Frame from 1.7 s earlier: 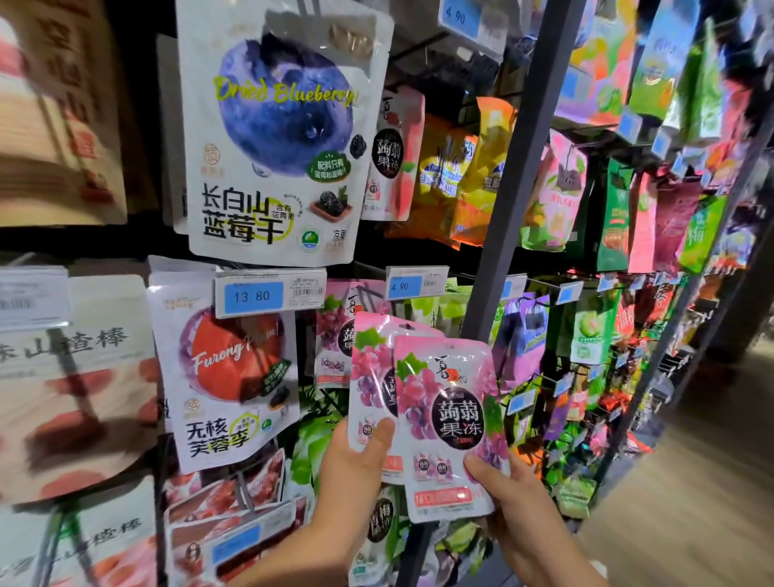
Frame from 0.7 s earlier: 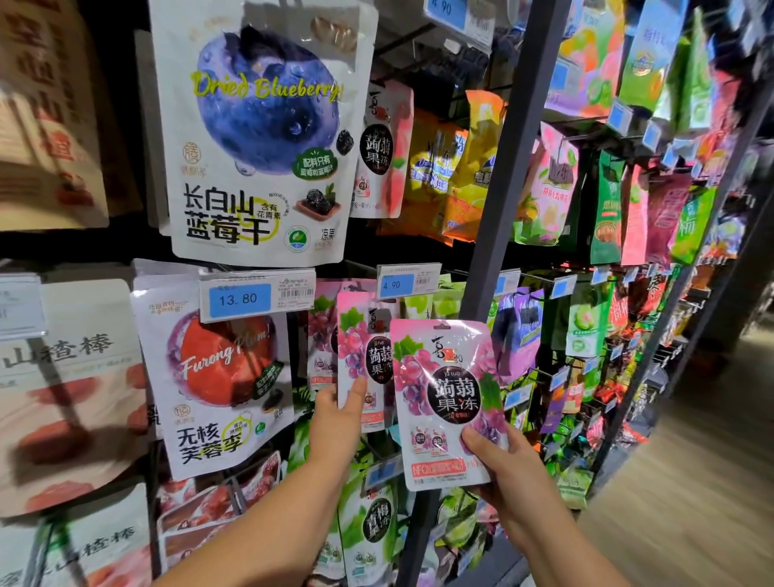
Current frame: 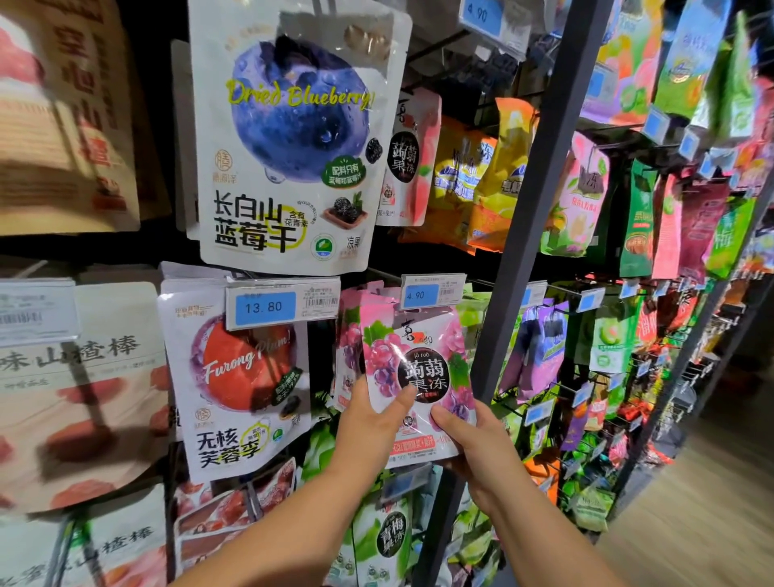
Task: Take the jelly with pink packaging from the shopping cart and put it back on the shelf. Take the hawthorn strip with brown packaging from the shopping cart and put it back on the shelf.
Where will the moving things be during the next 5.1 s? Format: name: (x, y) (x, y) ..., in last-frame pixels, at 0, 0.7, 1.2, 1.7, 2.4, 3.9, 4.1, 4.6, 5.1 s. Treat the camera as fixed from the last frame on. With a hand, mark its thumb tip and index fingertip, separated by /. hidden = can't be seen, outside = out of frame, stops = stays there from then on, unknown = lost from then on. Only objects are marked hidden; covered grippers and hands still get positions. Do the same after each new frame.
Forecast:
pink grape jelly pouch: (417, 378) (396, 366) (380, 354) stops
left hand: (417, 381)/(380, 366) (397, 381)/(367, 368) (379, 368)/(348, 361) (379, 418)/(369, 438) outside outside outside outside outside
right hand: (428, 412)/(430, 402) (413, 382)/(409, 397) (393, 367)/(401, 389) (415, 407)/(433, 408) outside outside outside outside unknown

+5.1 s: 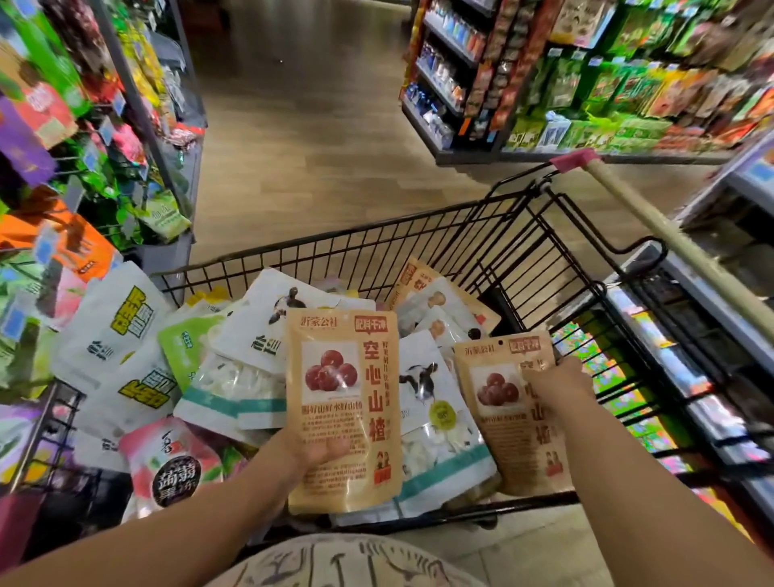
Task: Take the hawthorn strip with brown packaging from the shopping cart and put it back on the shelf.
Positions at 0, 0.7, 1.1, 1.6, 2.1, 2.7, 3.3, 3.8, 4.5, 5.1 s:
brown hawthorn pouch: (343, 409) (332, 395) (304, 390) (268, 395) (257, 393) outside hidden hidden hidden hidden
brown hawthorn pouch: (514, 411) (496, 376) (449, 320) (361, 368) (356, 365) (203, 250) hidden hidden hidden hidden
left hand: (353, 448)/(355, 433) (342, 436)/(340, 426) (319, 429)/(314, 416) (288, 432)/(284, 418) (279, 427)/(274, 409) (65, 400)/(49, 375) unknown
right hand: (520, 371)/(558, 371) (510, 329)/(513, 338) (477, 278)/(472, 278) (375, 379)/(373, 360) (383, 357)/(374, 377) (272, 240)/(254, 259) outside unknown

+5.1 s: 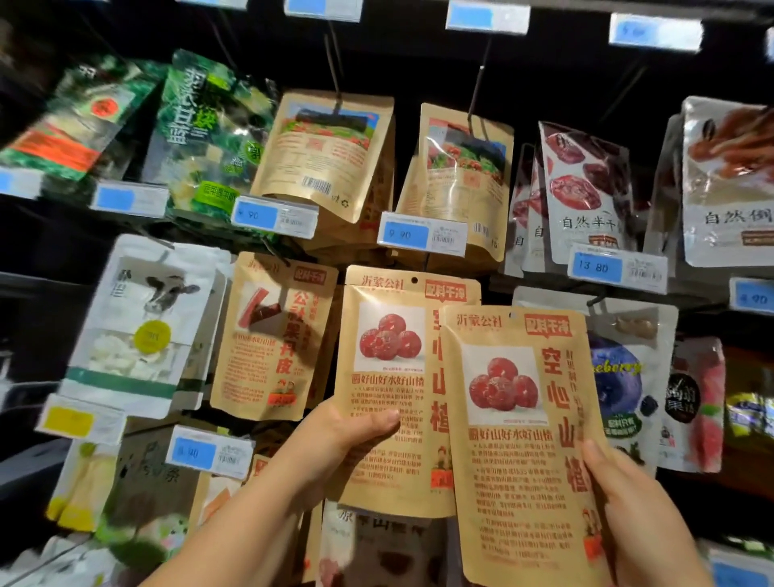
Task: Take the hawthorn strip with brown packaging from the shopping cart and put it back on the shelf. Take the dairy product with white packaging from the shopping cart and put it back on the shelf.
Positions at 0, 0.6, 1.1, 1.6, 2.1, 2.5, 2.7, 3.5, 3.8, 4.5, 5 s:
brown hawthorn pouch: (397, 390) (399, 366) (394, 362) (371, 356) hidden hidden hidden hidden hidden hidden hidden
brown hawthorn pouch: (526, 442) (521, 434) (519, 431) (452, 384) (421, 366) (418, 368) (417, 368) (411, 362) (406, 362) hidden hidden
left hand: (403, 418)/(409, 407) (400, 389)/(409, 383) (401, 385)/(406, 380) (369, 342)/(339, 325) (416, 350)/(388, 329) (411, 344)/(384, 329) (409, 344)/(382, 333) (395, 359)/(354, 325) (493, 422)/(474, 384) unknown
right hand: (574, 435)/(543, 447) (576, 425)/(545, 425) (578, 422)/(544, 416) (508, 378)/(485, 392) (476, 362)/(454, 376) (473, 365)/(453, 376) (469, 364)/(451, 373) (453, 372)/(446, 385) (513, 423)/(516, 408) unknown

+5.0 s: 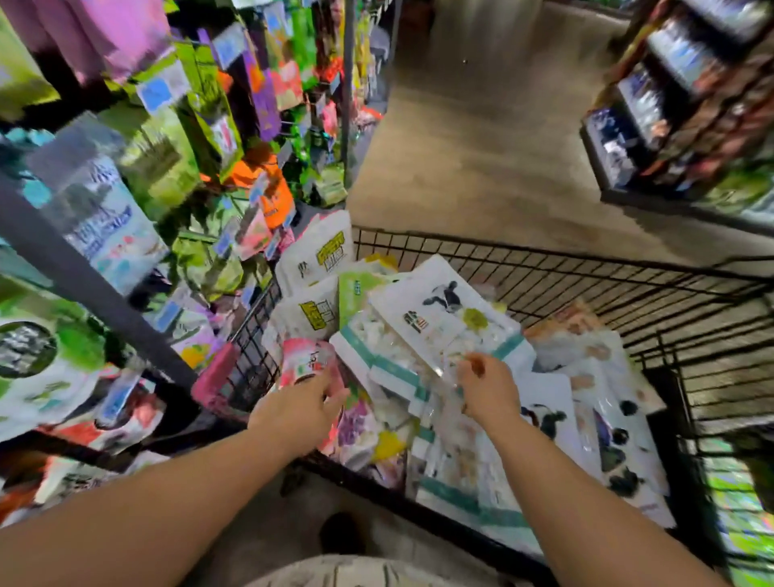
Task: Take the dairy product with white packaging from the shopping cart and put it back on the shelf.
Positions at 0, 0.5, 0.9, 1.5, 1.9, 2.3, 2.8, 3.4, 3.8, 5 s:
white cow-print dairy pouch: (447, 321) (449, 322) (436, 339) (375, 366) (319, 393) (284, 452) (198, 585) outside outside hidden
white cow-print dairy pouch: (542, 442) (542, 442) (542, 442) (542, 442) (542, 442) (542, 442) (511, 524) outside outside outside
black wire shopping cart: (496, 393) (496, 393) (496, 393) (496, 393) (496, 393) (442, 510) outside outside outside outside
left hand: (345, 388)/(336, 395) (345, 387)/(332, 396) (339, 390)/(338, 394) (355, 426)/(347, 426) (315, 424)/(303, 391) (296, 498)/(283, 495) outside/(227, 548) outside outside unknown
right hand: (462, 360)/(462, 362) (496, 347)/(517, 359) (486, 363)/(488, 381) (432, 405)/(427, 403) (389, 435)/(384, 431) (381, 478)/(398, 493) (507, 557)/(545, 546) outside outside outside

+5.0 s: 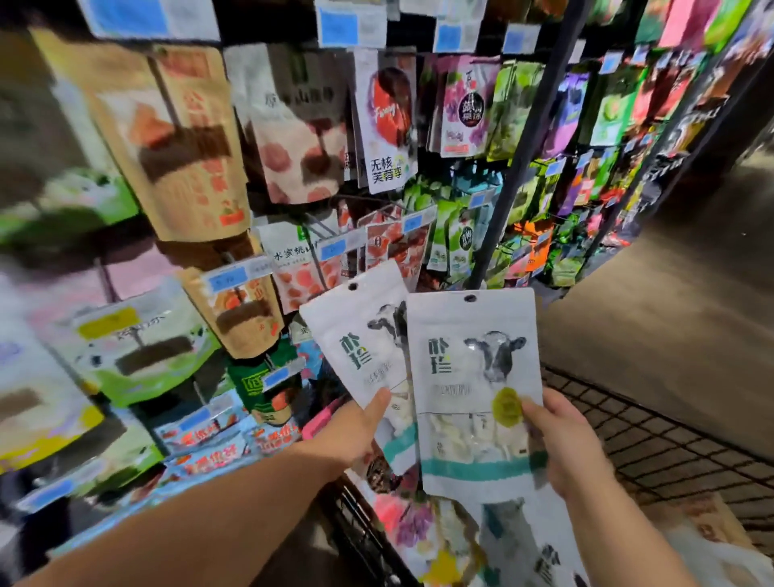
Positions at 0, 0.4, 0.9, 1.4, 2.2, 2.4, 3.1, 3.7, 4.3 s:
white cow-print dairy pouch: (363, 363) (264, 316) outside outside outside outside outside hidden hidden
white cow-print dairy pouch: (475, 393) (391, 360) (235, 303) (3, 292) (5, 273) (14, 242) outside outside outside
left hand: (388, 392)/(379, 419) (302, 350)/(325, 344) (24, 308)/(57, 302) outside outside outside outside unknown
right hand: (517, 400)/(511, 396) (426, 347)/(422, 353) (227, 275)/(209, 280) outside outside outside outside outside outside

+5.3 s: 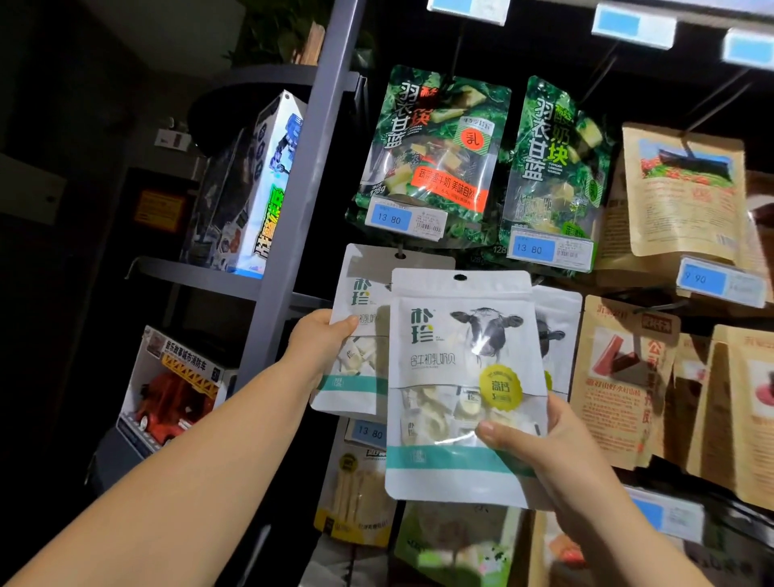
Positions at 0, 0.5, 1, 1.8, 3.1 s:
white cow-print dairy pouch: (363, 333) (330, 334) hidden hidden hidden
white cow-print dairy pouch: (466, 387) (409, 339) (387, 332) (390, 335) (431, 371)
left hand: (356, 316)/(354, 321) (329, 275)/(351, 290) (370, 301)/(357, 303) (381, 338)/(350, 316) outside
right hand: (472, 436)/(494, 393) (418, 375)/(443, 355) (386, 359)/(415, 345) (413, 362)/(423, 367) outside

